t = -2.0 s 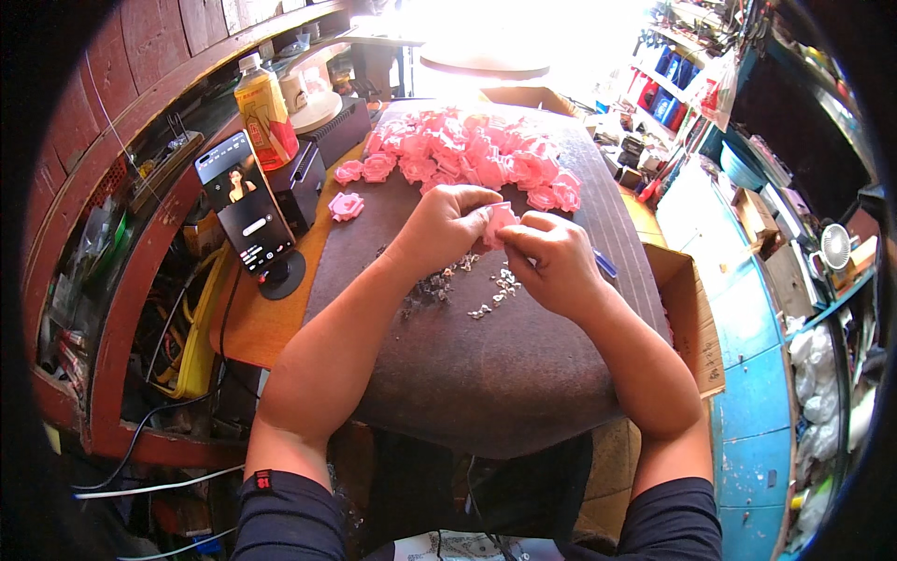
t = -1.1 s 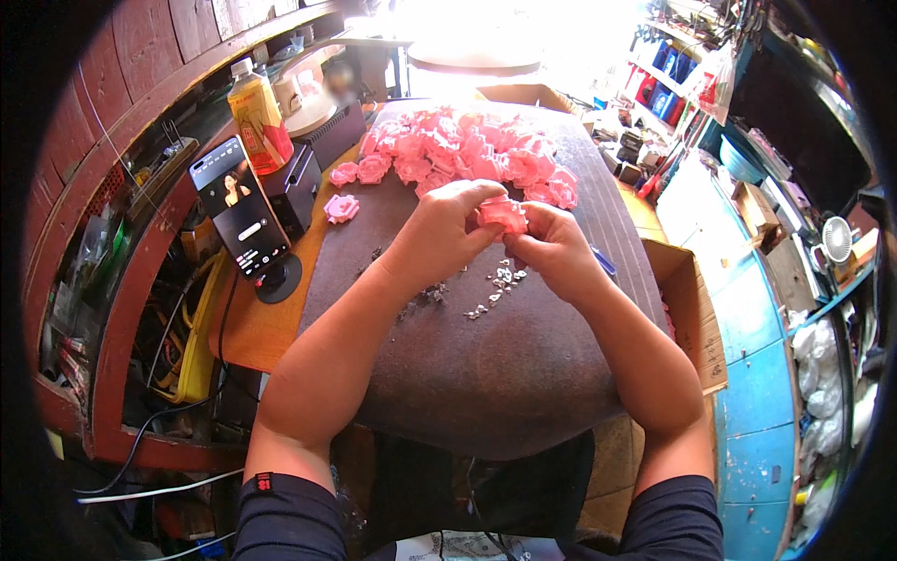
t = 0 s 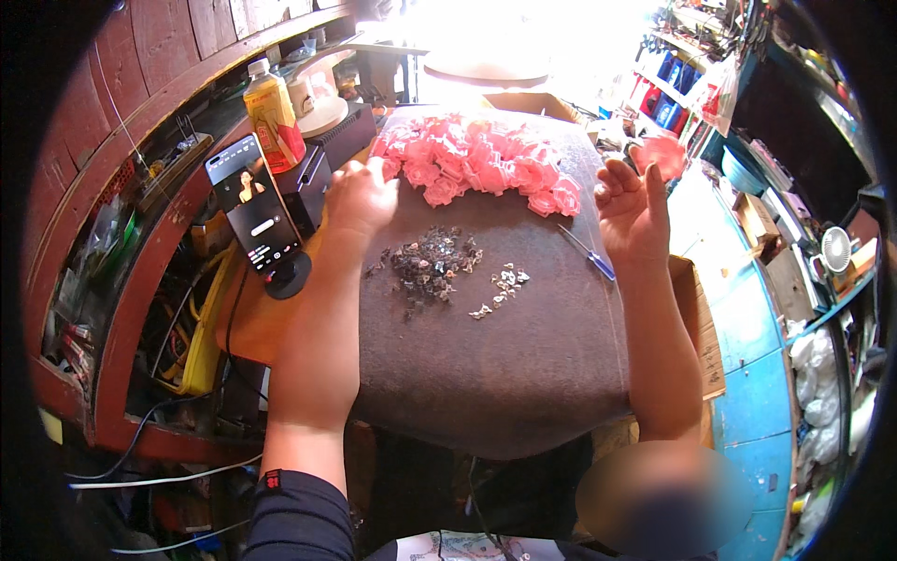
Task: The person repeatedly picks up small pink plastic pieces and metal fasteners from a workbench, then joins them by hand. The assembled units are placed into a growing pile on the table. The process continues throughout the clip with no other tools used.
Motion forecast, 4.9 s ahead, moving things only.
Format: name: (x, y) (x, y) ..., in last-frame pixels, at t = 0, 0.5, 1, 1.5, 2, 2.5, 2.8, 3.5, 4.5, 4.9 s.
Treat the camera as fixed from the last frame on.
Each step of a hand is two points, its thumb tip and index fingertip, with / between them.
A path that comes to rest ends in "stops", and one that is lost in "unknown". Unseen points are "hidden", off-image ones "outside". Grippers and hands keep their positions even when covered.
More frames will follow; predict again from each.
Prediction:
pink plastic piece: hidden hidden hidden (498, 252) (504, 249) (498, 227) (501, 224) (507, 229) stops
left hand: (395, 183)/(378, 170) (378, 206)/(372, 198) (486, 216)/(479, 203) (503, 222)/(508, 242) (508, 230)/(511, 238) (502, 228)/(502, 200) (504, 225)/(497, 201) (504, 224)/(505, 210) stops
right hand: (651, 164)/(631, 164) (516, 263)/(516, 258) (516, 252)/(517, 248) (514, 234)/(519, 232) (517, 231)/(514, 230) (524, 232)/(527, 234) (522, 235)/(524, 234) (517, 236)/(529, 240) stops

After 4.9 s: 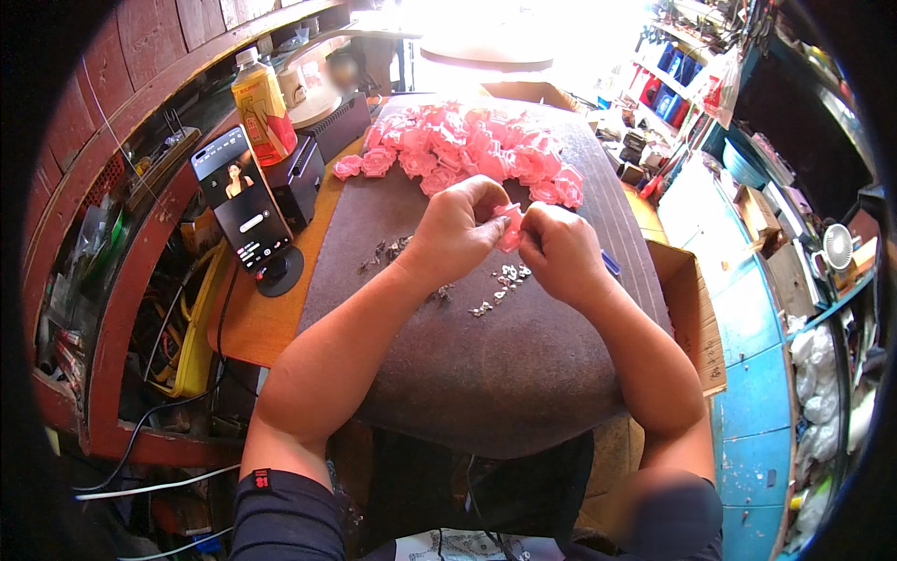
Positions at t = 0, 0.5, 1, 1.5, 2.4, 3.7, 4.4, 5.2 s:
pink plastic piece: (509, 226) (508, 218) (505, 223) (484, 210) (496, 219) (510, 232) stops
small metal fastener: hidden (530, 214) (530, 231) (530, 245) (529, 239) hidden hidden hidden
left hand: (504, 218)/(506, 205) (500, 208)/(499, 195) (498, 214)/(497, 201) (479, 202)/(477, 188) (490, 209)/(488, 196) (508, 222)/(506, 210) (503, 220)/(499, 210) (509, 219)/(511, 203)
right hand: (517, 233)/(532, 231) (531, 217)/(534, 217) (521, 232)/(524, 232) (545, 242)/(548, 238) (525, 237)/(526, 238) (516, 235)/(523, 231) (514, 235)/(523, 234) (520, 226)/(521, 227)

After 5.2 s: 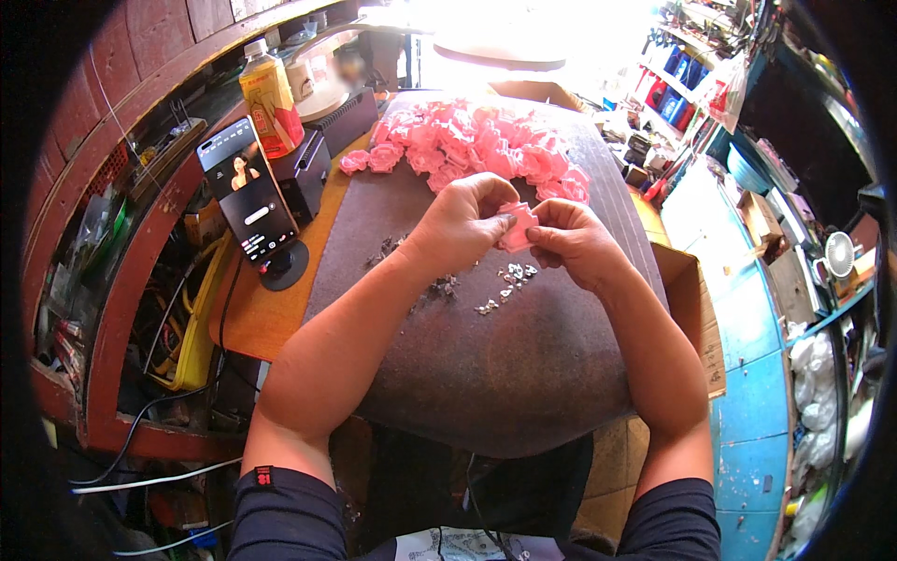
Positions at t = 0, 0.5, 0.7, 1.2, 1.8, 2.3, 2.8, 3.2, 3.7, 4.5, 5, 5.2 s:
pink plastic piece: (516, 226) (512, 221) (511, 221) (510, 223) (508, 217) (511, 217) (490, 185) (490, 184) (501, 249) (507, 239) stops
left hand: (516, 218)/(517, 202) (509, 224)/(511, 197) (509, 229)/(511, 201) (507, 228)/(510, 202) (510, 223)/(509, 198) (515, 224)/(515, 198) (493, 188)/(484, 159) (490, 184)/(482, 156) (519, 231)/(507, 222) (517, 238)/(508, 230) (511, 214)/(515, 211) (513, 218)/(518, 211)
right hand: (526, 225)/(527, 226) (524, 216)/(527, 225) (523, 216)/(525, 226) (521, 219)/(524, 228) (524, 213)/(523, 221) (521, 220)/(513, 222) (508, 220)/(503, 214) (490, 253)/(494, 248) (520, 219)/(518, 221) (525, 228)/(523, 232) (524, 233)/(526, 234) (522, 243)/(523, 238)

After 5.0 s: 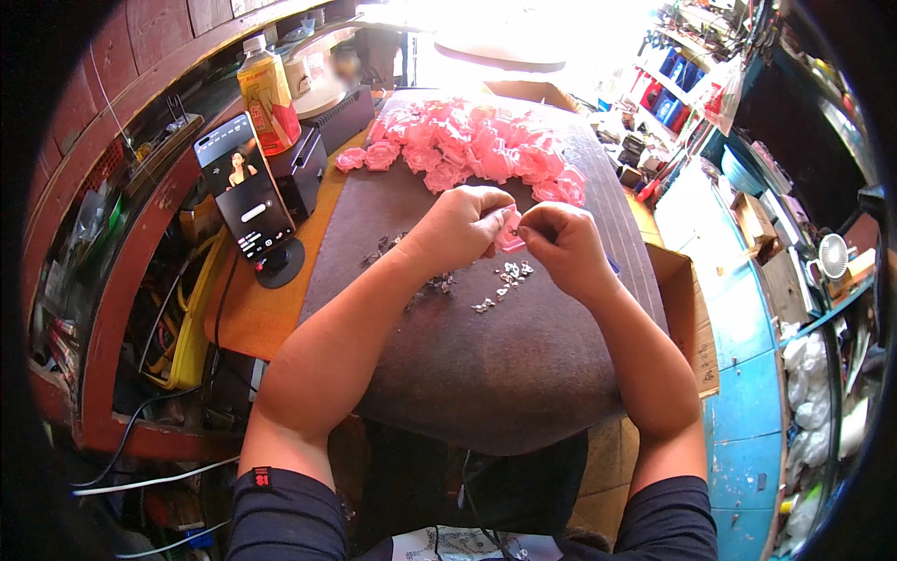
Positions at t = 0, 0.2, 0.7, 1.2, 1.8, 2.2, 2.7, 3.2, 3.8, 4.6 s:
pink plastic piece: (509, 231) (508, 234) (506, 242) (504, 225) (509, 222) (516, 212) (513, 207) (697, 162) hidden hidden
left hand: (509, 213)/(513, 209) (511, 216)/(515, 210) (518, 220)/(519, 215) (508, 204)/(512, 204) (509, 204)/(514, 202) (514, 218)/(527, 187) (506, 215)/(523, 182) (426, 154)/(423, 144) (443, 181)/(436, 170) (474, 175)/(483, 178)
right hand: (522, 232)/(524, 232) (520, 241)/(521, 237) (513, 245)/(516, 242) (517, 246)/(514, 236) (518, 236)/(521, 222) (520, 223)/(513, 230) (524, 219)/(519, 223) (663, 163)/(626, 147) (560, 191)/(545, 190) (541, 240)/(541, 241)

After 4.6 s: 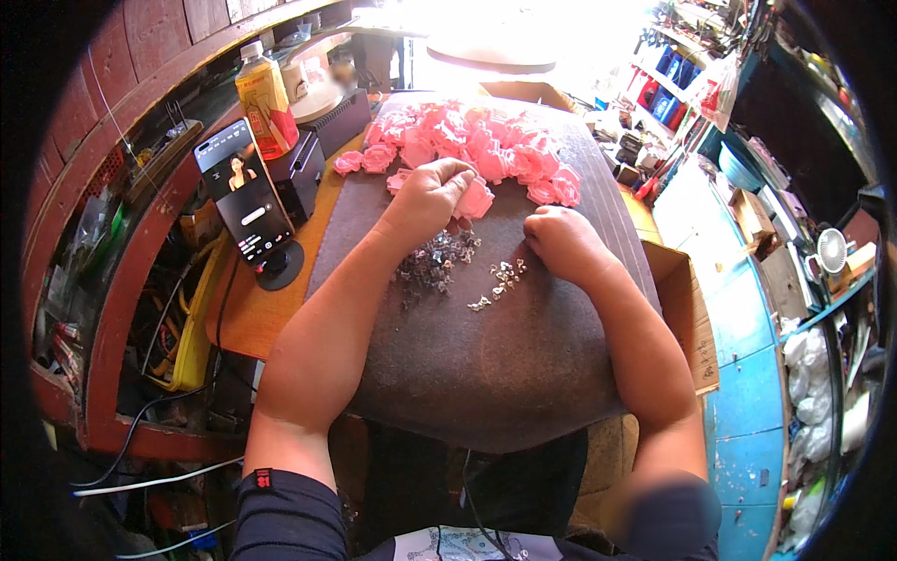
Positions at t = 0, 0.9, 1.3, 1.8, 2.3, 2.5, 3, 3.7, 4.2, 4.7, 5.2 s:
pink plastic piece: (474, 199) (496, 244) (499, 243) (495, 238) (497, 244) (497, 245) (497, 254) (502, 222) (498, 223) (498, 217) (503, 215)
left hand: (469, 176)/(478, 179) (512, 209)/(517, 220) (515, 211)/(521, 221) (497, 202)/(497, 220) (499, 211)/(498, 224) (500, 212)/(499, 224) (506, 216)/(500, 226) (504, 215)/(510, 203) (499, 233)/(511, 209) (499, 226)/(506, 199) (508, 227)/(512, 203)
right hand: (538, 239)/(537, 240) (522, 216)/(522, 212) (524, 215)/(521, 216) (517, 238)/(515, 240) (513, 243)/(515, 238) (512, 246)/(514, 240) (506, 250)/(515, 243) (521, 212)/(515, 225) (513, 219)/(511, 229) (515, 219)/(510, 215) (514, 222)/(508, 218)

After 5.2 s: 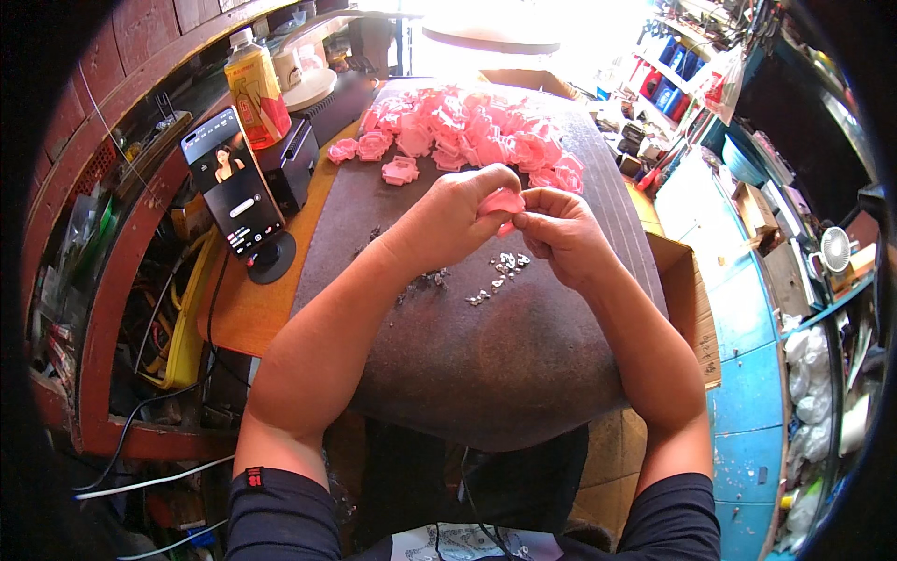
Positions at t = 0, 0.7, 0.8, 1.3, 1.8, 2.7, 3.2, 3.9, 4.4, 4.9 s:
pink plastic piece: (502, 205) (482, 177) (483, 181) (487, 239) (492, 235) (500, 228) (502, 234) (500, 229) (502, 211) (505, 207)
left hand: (508, 217)/(512, 192) (480, 166)/(476, 147) (480, 167)/(480, 153) (503, 221)/(493, 212) (500, 233)/(491, 230) (499, 222)/(501, 212) (506, 226)/(508, 219) (506, 212)/(507, 209) (499, 199)/(505, 191) (502, 216)/(513, 186)
right hand: (514, 212)/(507, 207) (483, 232)/(484, 222) (483, 232)/(485, 225) (512, 204)/(508, 208) (507, 231)/(508, 235) (516, 243)/(517, 239) (512, 248)/(510, 241) (506, 236)/(509, 232) (518, 222)/(519, 211) (516, 217)/(511, 220)

